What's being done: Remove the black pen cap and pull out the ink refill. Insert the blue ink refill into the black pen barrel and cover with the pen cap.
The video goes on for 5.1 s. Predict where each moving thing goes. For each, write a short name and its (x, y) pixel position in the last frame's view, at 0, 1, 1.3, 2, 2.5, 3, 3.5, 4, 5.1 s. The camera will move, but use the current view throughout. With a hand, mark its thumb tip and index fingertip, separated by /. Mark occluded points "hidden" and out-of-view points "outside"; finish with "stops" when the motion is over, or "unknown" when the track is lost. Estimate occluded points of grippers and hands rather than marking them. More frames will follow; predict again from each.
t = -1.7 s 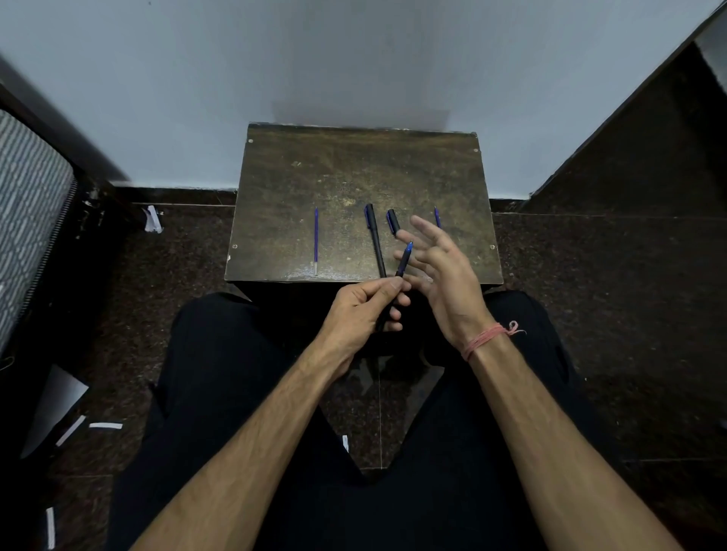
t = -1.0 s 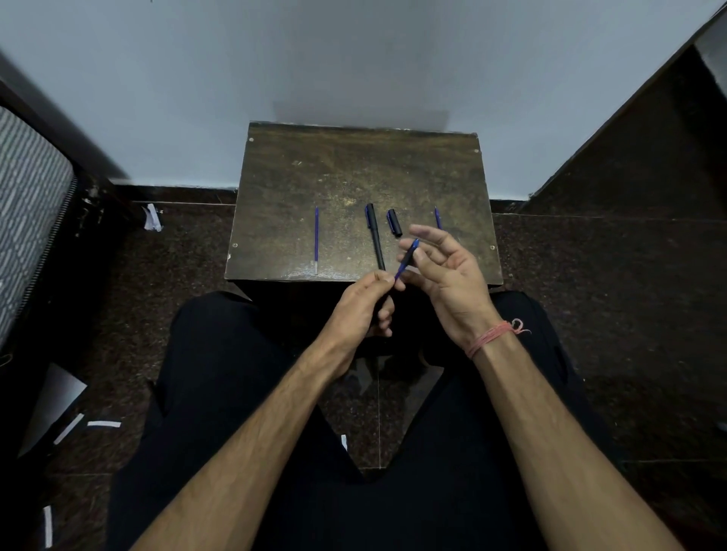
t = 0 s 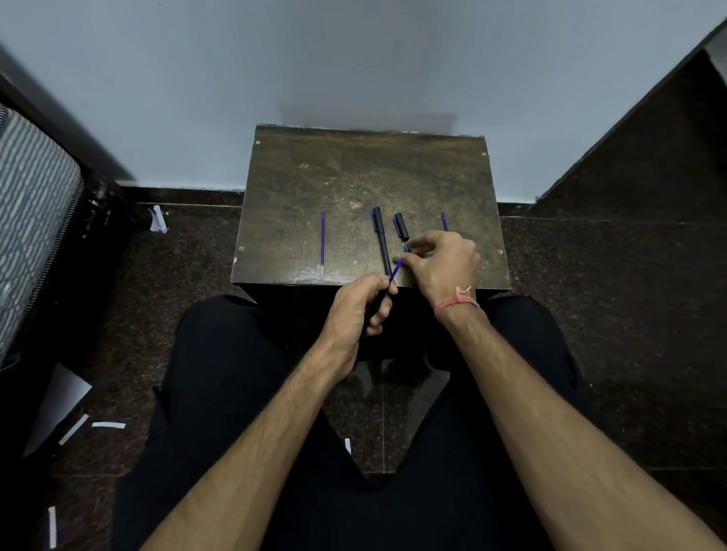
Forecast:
black pen barrel: (376, 307) (381, 308) (380, 307) (371, 297) (374, 295) (367, 294) (341, 289) (349, 289) (328, 280)
blue ink refill: (395, 270) (416, 257) (427, 248) (405, 248) (398, 251) (387, 243) (349, 236) (356, 242) (334, 242)
left hand: (387, 282)/(399, 293) (394, 280)/(408, 294) (393, 280)/(408, 294) (365, 274)/(398, 274) (377, 280)/(402, 274) (371, 276)/(395, 272) (341, 271)/(367, 267) (350, 272)/(376, 268) (326, 270)/(349, 264)
right hand: (394, 254)/(409, 246) (404, 272)/(404, 270) (409, 269)/(406, 265) (410, 277)/(413, 275) (405, 280)/(400, 269) (395, 271)/(394, 258) (357, 270)/(350, 258) (364, 278)/(357, 264) (342, 272)/(331, 269)

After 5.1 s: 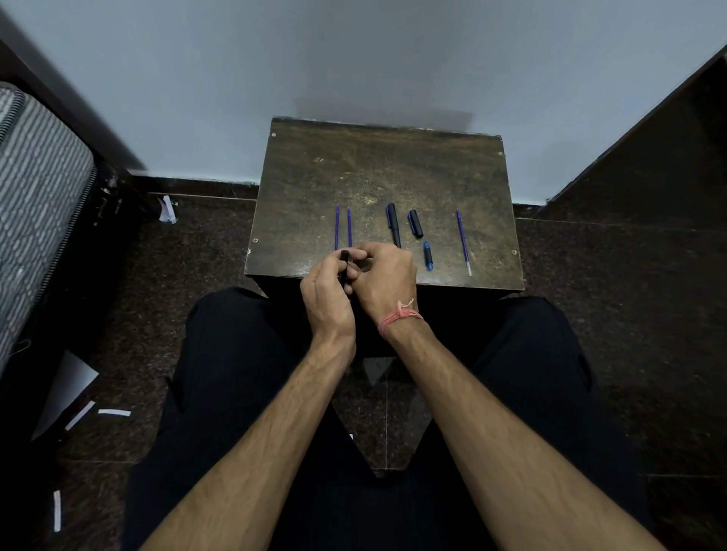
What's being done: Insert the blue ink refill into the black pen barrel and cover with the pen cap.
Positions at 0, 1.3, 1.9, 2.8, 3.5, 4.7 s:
black pen barrel: (343, 274) (341, 275) (333, 272) (328, 264) (385, 276) (398, 279)
blue ink refill: (336, 234) (336, 234) (336, 234) (371, 223) (455, 216) (412, 250)
left hand: (341, 265)/(365, 259) (340, 265)/(365, 257) (329, 262)/(353, 253) (328, 258)/(344, 244) (392, 267)/(396, 249) (404, 275)/(403, 258)
right hand: (356, 267)/(345, 263) (358, 268)/(344, 265) (343, 264)/(341, 255) (394, 243)/(398, 241) (429, 253)/(423, 245) (442, 255)/(435, 242)

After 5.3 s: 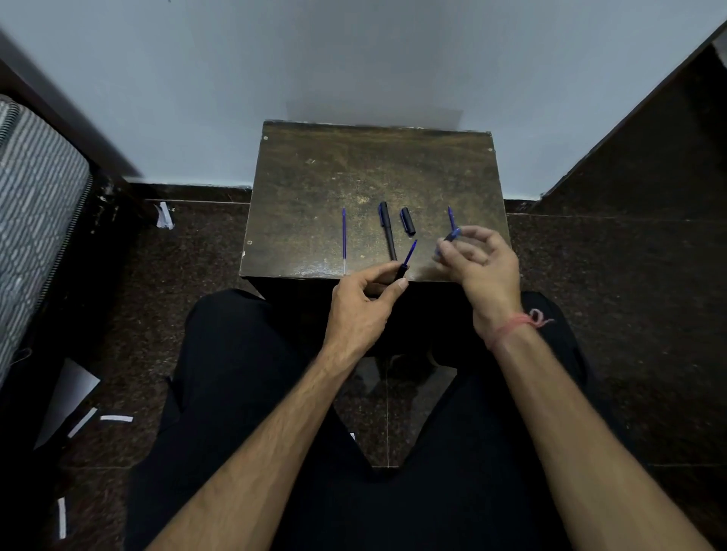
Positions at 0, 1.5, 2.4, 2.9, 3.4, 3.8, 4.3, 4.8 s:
black pen barrel: (395, 282) (399, 287) (404, 288) (402, 289) (408, 295) (417, 296) (413, 295) (402, 285)
black pen grip with blue tip: (451, 236) (423, 254) (424, 255) (417, 255) (420, 255) (425, 256) (421, 257) (405, 249)
left hand: (402, 280)/(401, 264) (407, 281)/(409, 266) (408, 283)/(416, 268) (405, 281)/(416, 268) (410, 288)/(420, 277) (412, 288)/(425, 289) (412, 293)/(419, 287) (400, 279)/(405, 272)
right hand: (443, 247)/(456, 236) (414, 263)/(419, 255) (418, 248)/(423, 245) (422, 252)/(410, 245) (414, 260)/(417, 251) (424, 256)/(414, 249) (410, 252)/(404, 262) (426, 216)/(410, 208)

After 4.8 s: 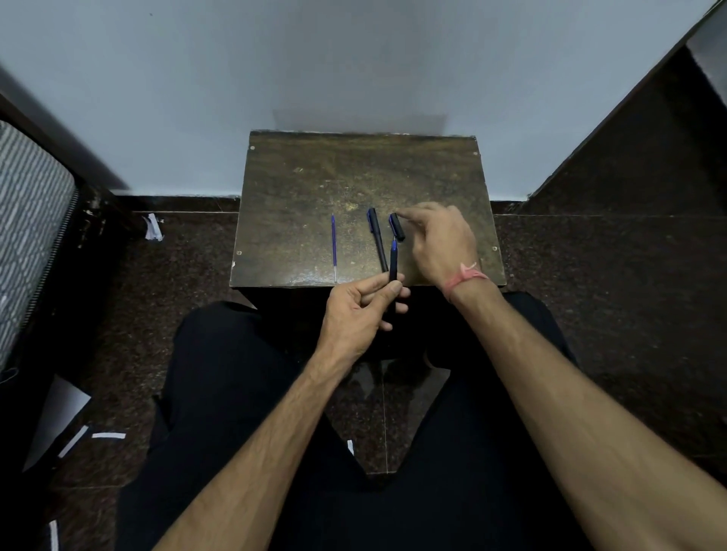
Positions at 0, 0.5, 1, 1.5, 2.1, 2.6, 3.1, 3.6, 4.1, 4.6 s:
black pen barrel: (392, 291) (383, 290) (398, 301) (393, 300) (394, 277) (401, 246) (392, 252) (392, 253) (392, 253) hidden
black pen grip with blue tip: (394, 255) (388, 252) (415, 269) hidden hidden hidden hidden hidden hidden hidden
black pen cap: (396, 227) (408, 259) (436, 243) (410, 257) (404, 240) (392, 213) (385, 217) stops
blue ink refill: (442, 232) (442, 232) (442, 232) (442, 232) (442, 232) (442, 232) (442, 232) (442, 232) (439, 252) (343, 235)
left hand: (391, 285)/(395, 278) (387, 280)/(388, 273) (407, 292)/(402, 282) (399, 284)/(397, 278) (395, 280)/(393, 273) (367, 264)/(359, 256) (370, 269)/(365, 262) (371, 276)/(368, 268) (383, 277)/(381, 274) (340, 262)/(338, 260)
right hand: (414, 221)/(398, 214) (409, 263)/(409, 248) (436, 245)/(430, 235) (409, 263)/(407, 247) (397, 258)/(403, 230) (390, 222)/(398, 216) (379, 224)/(393, 220) (436, 243)/(449, 235) (435, 264)/(437, 268) (344, 253)/(346, 255)

